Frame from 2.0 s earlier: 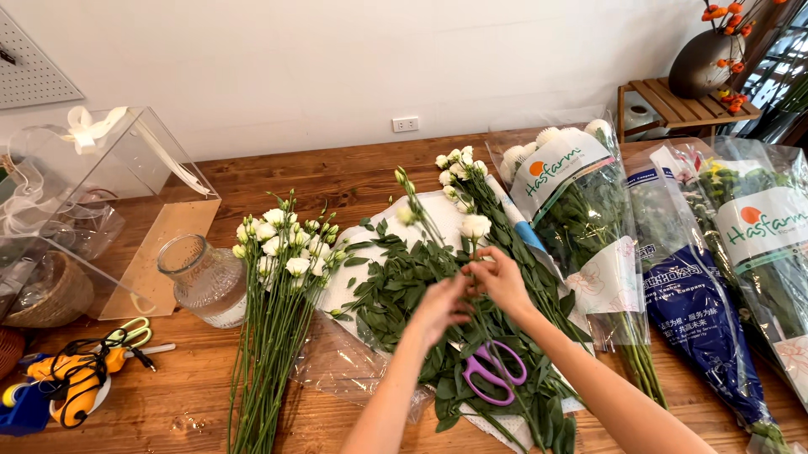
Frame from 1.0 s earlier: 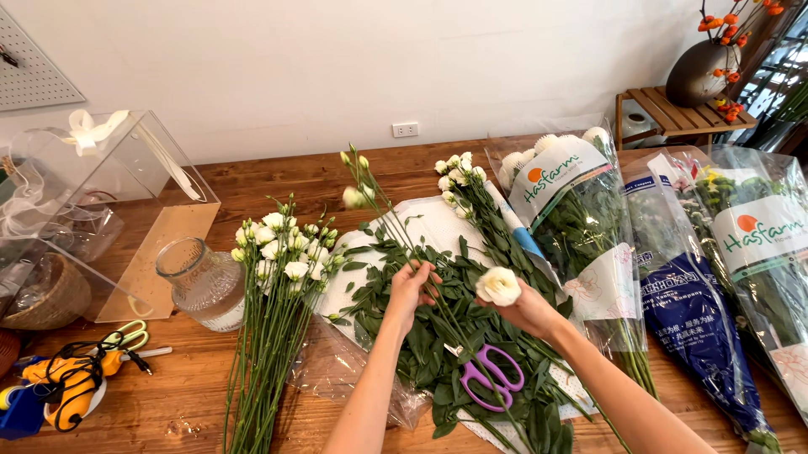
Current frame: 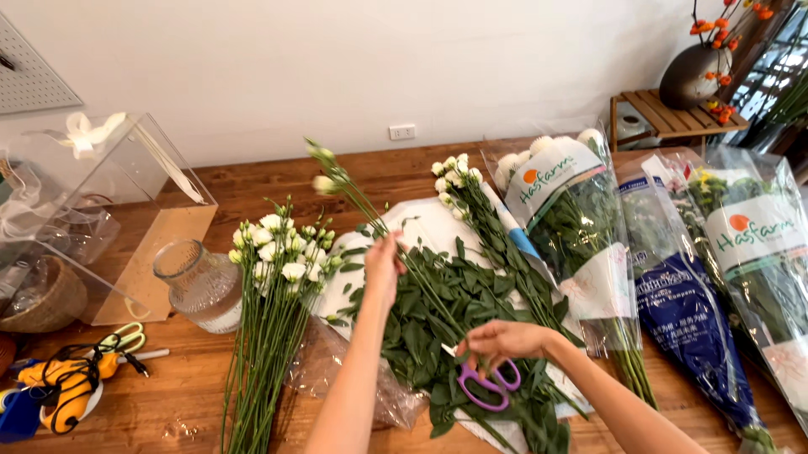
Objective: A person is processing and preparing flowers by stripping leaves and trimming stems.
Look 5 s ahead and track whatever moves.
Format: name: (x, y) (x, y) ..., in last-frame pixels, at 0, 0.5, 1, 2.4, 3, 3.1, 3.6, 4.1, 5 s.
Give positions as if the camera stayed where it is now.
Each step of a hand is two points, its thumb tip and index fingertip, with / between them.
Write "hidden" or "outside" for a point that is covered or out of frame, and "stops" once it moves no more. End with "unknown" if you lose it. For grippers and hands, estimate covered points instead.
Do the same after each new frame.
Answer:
purple-handled scissors: (481, 376) (481, 376) (488, 360) (522, 370) (512, 355) (510, 351) (441, 356) (438, 361) (435, 362)
long stem with pale buds: (401, 257) (348, 250) (300, 268) (311, 272) (302, 270) (292, 267) (250, 312) (252, 331) hidden
left hand: (391, 235)/(403, 231) (325, 210)/(336, 222) (266, 238)/(282, 247) (285, 251)/(300, 260) (286, 253)/(300, 261) (282, 248)/(296, 256) (254, 306)/(252, 313) (258, 336)/(259, 345) (310, 337)/(303, 333)
right hand: (471, 347)/(458, 359) (469, 338)/(466, 325) (479, 358)/(467, 326) (505, 330)/(507, 384) (493, 349)/(500, 361) (489, 346)/(497, 358) (424, 353)/(439, 347) (428, 363)/(441, 350) (429, 367)/(441, 355)

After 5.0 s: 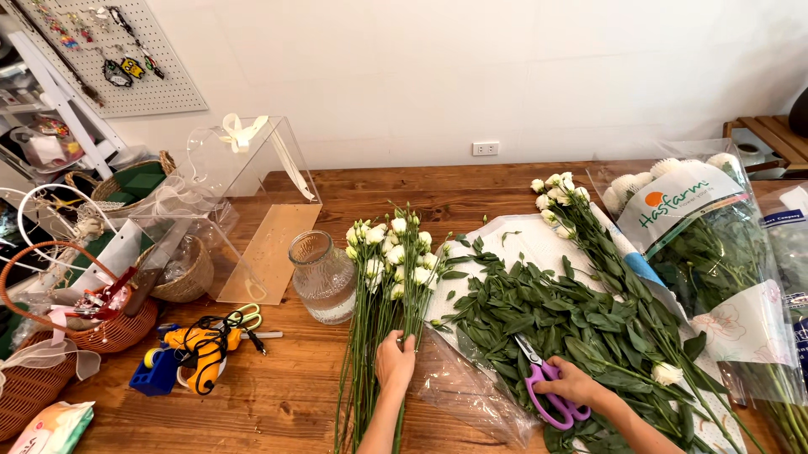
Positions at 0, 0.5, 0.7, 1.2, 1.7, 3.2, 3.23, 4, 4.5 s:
purple-handled scissors: (545, 382) (547, 385) (547, 386) (526, 321) (528, 335) stops
bunch of stripped white flower stems: (384, 328) (382, 324) (386, 319) (392, 315) stops
left hand: (412, 338)/(403, 334) (391, 340)/(388, 333) (389, 315)/(388, 312) (396, 277)/(391, 272) (425, 274)/(410, 267) (426, 281)/(428, 250) (425, 281)/(428, 250) (426, 279)/(430, 251) (400, 257)/(398, 245)
right hand: (531, 387)/(542, 376) (533, 386)/(543, 377) (534, 390)/(541, 377) (506, 325)/(507, 325) (512, 330)/(510, 330) stops

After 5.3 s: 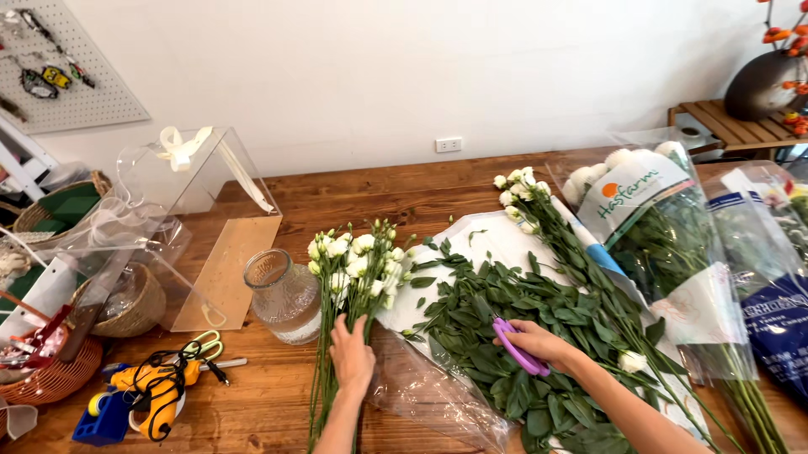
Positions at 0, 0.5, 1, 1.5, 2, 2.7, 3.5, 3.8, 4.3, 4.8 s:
purple-handled scissors: (513, 342) (567, 353) (624, 347) (630, 323) (676, 318) (641, 338) (680, 296) (653, 315) (656, 345) (656, 345)
leafy stem with three white blooms: hidden hidden hidden hidden hidden (558, 303) (542, 238) (481, 274) (487, 316) (496, 313)
bunch of leafy white flower stems: (582, 269) (582, 269) (582, 269) (582, 269) (597, 267) (572, 278) (548, 285) stops
left hand: (365, 352)/(363, 316) (373, 341)/(364, 318) (489, 290)/(494, 284) (505, 302)/(513, 303) (612, 285)/(600, 290) (567, 303)/(538, 300) (501, 202)/(500, 219) (432, 221)/(453, 226) (441, 265)/(463, 267) (470, 254)/(490, 264)
right hand: (498, 334)/(495, 332) (544, 356)/(551, 345) (611, 346)/(608, 336) (606, 317)/(607, 320) (624, 325)/(617, 306) (614, 336)/(622, 337) (628, 316)/(636, 300) (596, 328)/(605, 318) (550, 314)/(550, 313) (508, 327)/(504, 338)

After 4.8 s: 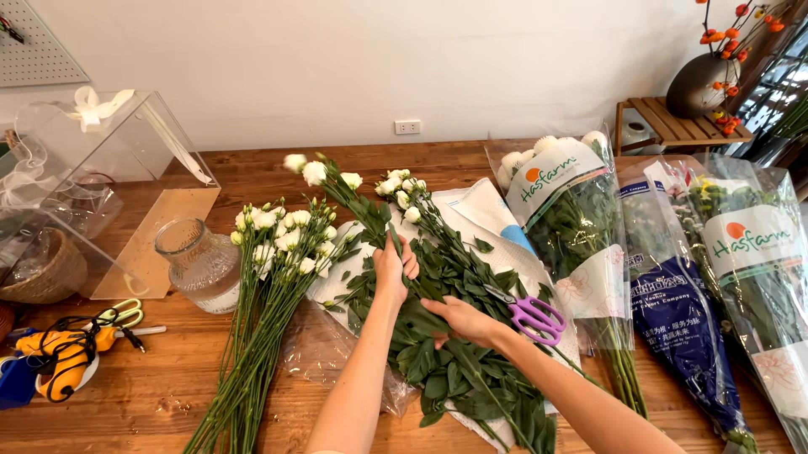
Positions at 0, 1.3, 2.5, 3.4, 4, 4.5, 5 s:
leafy stem with three white blooms: (410, 288) (396, 272) (437, 273) (443, 288) (434, 310) (455, 295) (450, 293)
left hand: (390, 231)/(408, 241) (345, 222)/(365, 228) (408, 226)/(435, 244) (441, 287)/(434, 287) (417, 301)/(424, 311) (419, 265)/(408, 263) (447, 286)/(440, 306)
right hand: (418, 301)/(420, 311) (451, 313)/(449, 327) (439, 288)/(430, 297) (445, 286)/(442, 305) (436, 295)/(431, 317) (452, 278)/(447, 294) (451, 286)/(445, 302)

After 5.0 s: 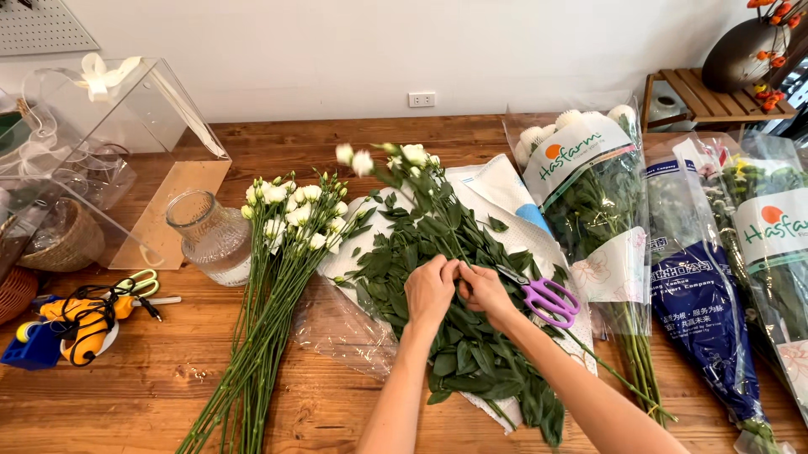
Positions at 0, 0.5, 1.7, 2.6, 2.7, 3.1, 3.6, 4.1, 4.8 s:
leafy stem with three white blooms: (460, 267) (458, 276) (448, 275) (451, 266) (455, 269) (449, 270) (465, 270) (452, 263) (467, 252)
left hand: (456, 260)/(449, 280) (466, 272)/(449, 269) (434, 246)/(428, 255) (427, 253)/(413, 247) (416, 242)/(406, 232) (432, 249)/(419, 235) (389, 222)/(404, 226) (402, 228)/(423, 236) (456, 222)/(428, 205)
right hand: (460, 260)/(454, 276) (472, 259)/(443, 285) (448, 280)/(449, 292) (452, 262)/(445, 271) (458, 266)/(452, 277) (455, 275)/(454, 283) (469, 269)/(466, 280) (452, 256)/(442, 266) (460, 256)/(459, 248)

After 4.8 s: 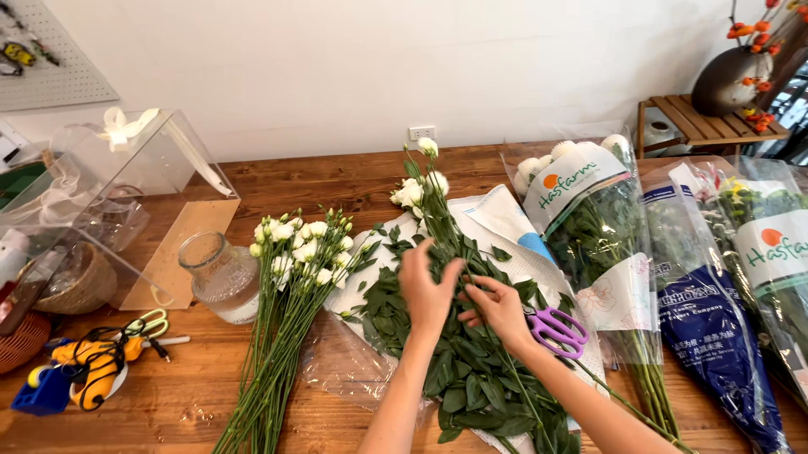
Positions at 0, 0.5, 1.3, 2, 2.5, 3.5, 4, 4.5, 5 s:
left hand: (461, 255)/(433, 239) (484, 281)/(466, 284) (457, 259)/(438, 253) (432, 260)/(432, 247) (456, 256)/(452, 255) (456, 255)/(430, 225) (457, 269)/(447, 270) (460, 279)/(449, 270) (461, 248)/(452, 249)
right hand: (467, 288)/(465, 280) (463, 301)/(460, 293) (461, 293)/(458, 293) (470, 287)/(461, 298) (471, 291)/(458, 296) (461, 292)/(462, 290) (464, 303)/(461, 300) (472, 292)/(468, 293) (463, 298)/(458, 298)

